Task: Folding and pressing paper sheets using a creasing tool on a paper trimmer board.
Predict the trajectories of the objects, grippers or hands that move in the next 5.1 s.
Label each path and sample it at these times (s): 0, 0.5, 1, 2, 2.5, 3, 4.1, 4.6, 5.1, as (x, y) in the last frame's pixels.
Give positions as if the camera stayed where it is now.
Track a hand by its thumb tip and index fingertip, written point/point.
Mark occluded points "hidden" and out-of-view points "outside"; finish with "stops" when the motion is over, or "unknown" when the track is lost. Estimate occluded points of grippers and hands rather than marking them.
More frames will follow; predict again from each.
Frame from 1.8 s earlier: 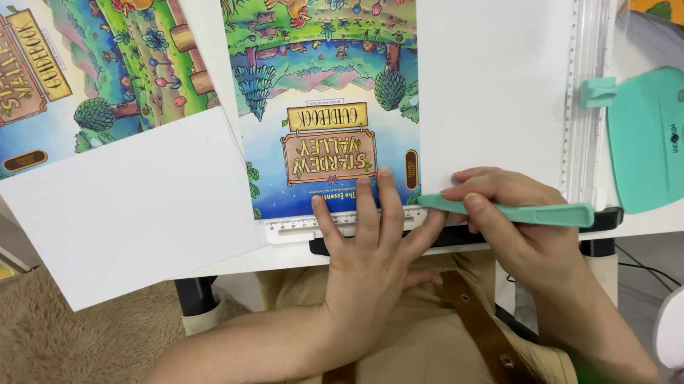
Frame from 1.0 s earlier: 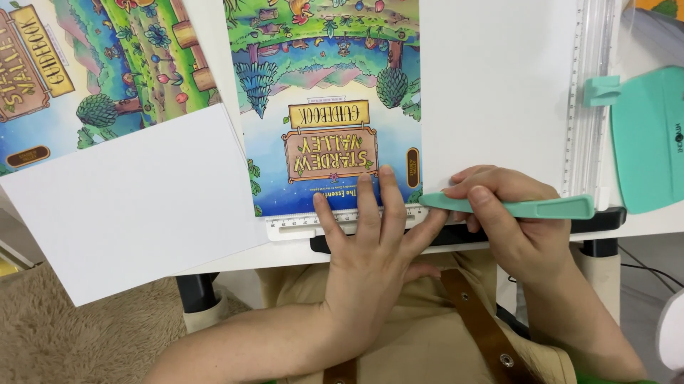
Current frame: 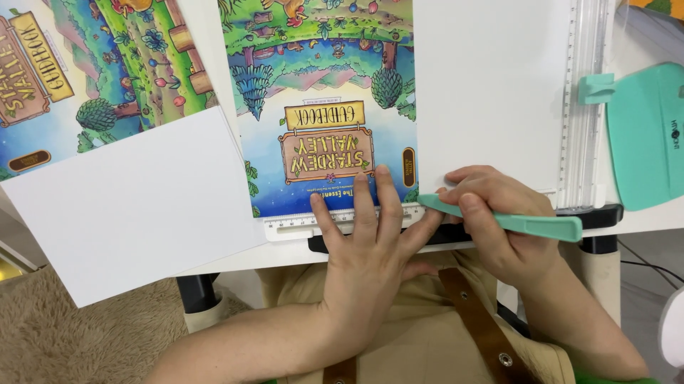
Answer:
mint green creasing tool: (500, 219) (505, 211) (507, 209) (487, 233) (488, 198) (485, 143) outside (487, 69) (502, 156)
right hand: (470, 197)/(446, 200) (476, 190)/(449, 191) (479, 187)/(450, 190) (459, 202)/(446, 196) (459, 166)/(442, 165) (454, 112)/(440, 120) outside/(440, 13) outside unknown

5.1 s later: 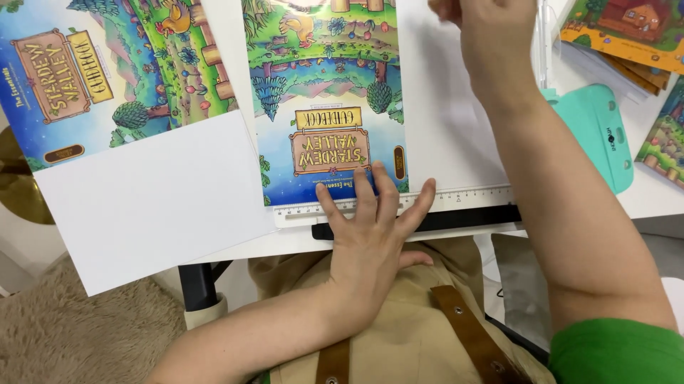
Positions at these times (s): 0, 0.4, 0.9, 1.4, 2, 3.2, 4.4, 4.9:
mint green creasing tool: (476, 134) (490, 190) (475, 205) (465, 220) (452, 161) (461, 40) (473, 184) (471, 186)
left hand: (431, 267)/(434, 178) (429, 264)/(433, 179) (431, 260)/(414, 193) (426, 258)/(421, 188) (431, 262)/(438, 179) stops

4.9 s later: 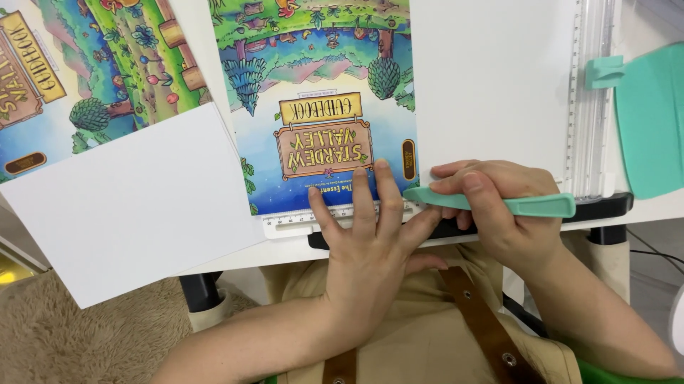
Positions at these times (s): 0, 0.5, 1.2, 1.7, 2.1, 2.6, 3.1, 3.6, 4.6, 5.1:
mint green creasing tool: (489, 204) (487, 206) (480, 220) (476, 229) (462, 243) (458, 228) (453, 239) (459, 192) (446, 32) outside
left hand: (449, 273)/(444, 192) (447, 274)/(436, 192) (446, 277)/(423, 194) (444, 273)/(422, 196) (437, 214)/(423, 166) (438, 250)/(436, 173) (423, 213)/(424, 177) (447, 270)/(444, 177) (445, 277)/(452, 187) (444, 275)/(452, 188)
right hand: (472, 173)/(439, 186) (470, 176)/(435, 189) (451, 194)/(426, 202) (446, 208)/(428, 212) (428, 217)/(426, 218) (419, 196)/(424, 207) (413, 204)/(423, 217) (420, 158)/(420, 177) outside/(413, 51) outside

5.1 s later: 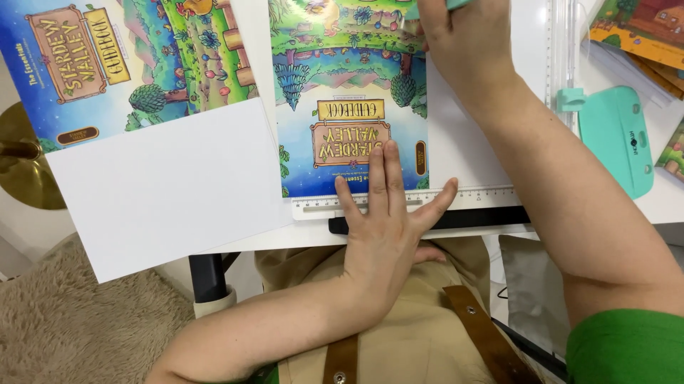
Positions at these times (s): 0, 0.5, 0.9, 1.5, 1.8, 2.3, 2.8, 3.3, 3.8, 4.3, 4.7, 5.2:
mint green creasing tool: (453, 4) outside outside outside (511, 76) (479, 204) (463, 211) (453, 132) outside outside outside outside
Stardew Valley guidebook cover sheet, half white: (421, 89) (421, 89) (421, 89) (421, 89) (421, 89) (421, 89) (421, 89) (421, 89) (421, 89) (421, 89) (426, 99) outside
left hand: (445, 263)/(459, 175) (445, 264)/(457, 176) (445, 264)/(458, 177) (444, 263)/(460, 177) (445, 263)/(458, 175) (440, 251)/(434, 178) (436, 204)/(449, 172) (445, 258)/(460, 173) (443, 262)/(460, 175) (453, 263)/(456, 177) (452, 245)/(430, 163) (522, 181)/(478, 33)
right hand: outside/(435, 28) outside/(431, 5) outside outside (447, 73)/(452, 87) (461, 201)/(446, 208) (456, 205)/(433, 215) (446, 128)/(429, 137) outside/(419, 14) outside (440, 21)/outside outside

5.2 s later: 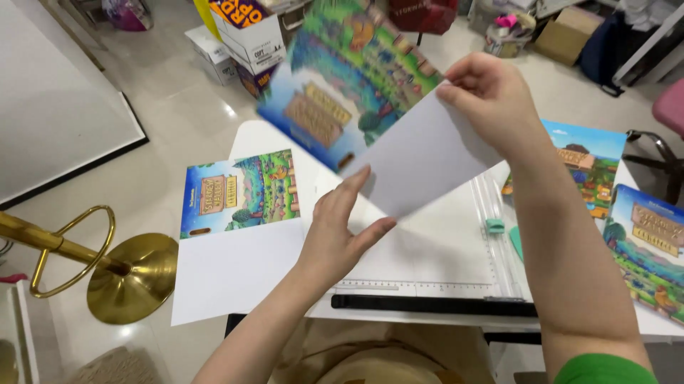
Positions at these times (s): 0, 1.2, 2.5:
Stardew Valley guidebook cover sheet, half white: (390, 119) (416, 164) (408, 263)
left hand: (396, 223)/(370, 170) (364, 178)/(362, 154) (412, 208)/(408, 199)
right hand: (439, 96)/(443, 82) (469, 172)/(467, 157) (470, 199)/(447, 215)

